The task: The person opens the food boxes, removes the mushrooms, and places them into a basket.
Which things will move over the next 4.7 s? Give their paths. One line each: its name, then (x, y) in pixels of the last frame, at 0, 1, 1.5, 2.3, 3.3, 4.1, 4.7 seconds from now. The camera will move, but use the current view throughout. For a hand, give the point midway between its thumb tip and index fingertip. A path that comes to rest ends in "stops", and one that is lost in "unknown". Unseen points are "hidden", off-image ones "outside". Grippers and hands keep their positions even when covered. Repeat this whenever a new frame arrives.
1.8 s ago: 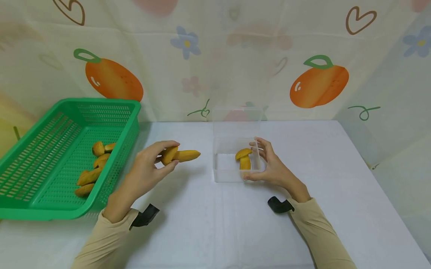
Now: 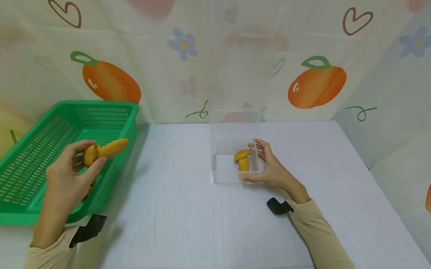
yellow-brown toy mushroom: (105, 151) (91, 157) (93, 156) (97, 153) stops
left hand: (97, 152) (84, 155) (86, 155) (111, 153) (151, 150) (188, 148) (215, 147)

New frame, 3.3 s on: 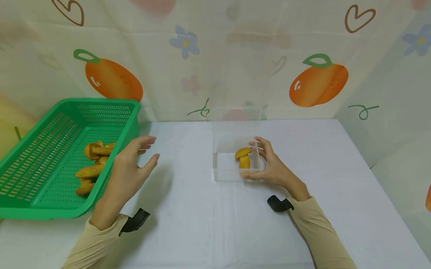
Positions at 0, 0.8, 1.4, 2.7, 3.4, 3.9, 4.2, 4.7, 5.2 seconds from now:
left hand: (153, 147) (189, 146) (216, 145) (239, 151) (242, 153) (242, 155) (241, 155) (241, 155) (242, 160)

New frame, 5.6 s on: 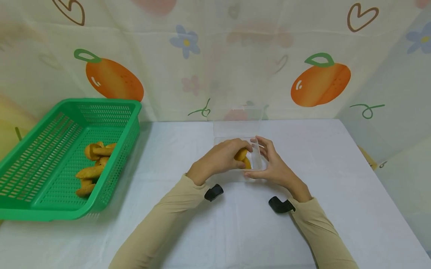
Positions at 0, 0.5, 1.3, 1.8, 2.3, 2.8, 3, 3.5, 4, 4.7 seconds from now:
yellow-brown toy mushroom: (244, 158) (241, 155) (224, 153) (220, 155) (208, 156) (194, 156) (188, 155) (166, 152) (147, 153) (117, 151)
left hand: (244, 160) (238, 156) (223, 153) (216, 155) (204, 157) (191, 156) (184, 156) (162, 152) (144, 153) (112, 153)

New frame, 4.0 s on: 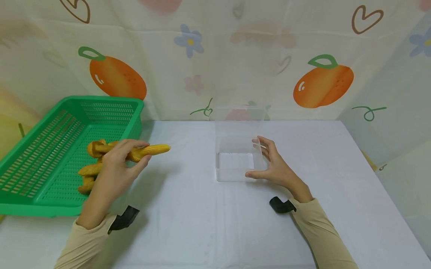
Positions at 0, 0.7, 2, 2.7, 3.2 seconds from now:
yellow-brown toy mushroom: (150, 151) (120, 149) (101, 155) (102, 156) hidden
left hand: (146, 151) (115, 151) (100, 155) (110, 151) (134, 154)

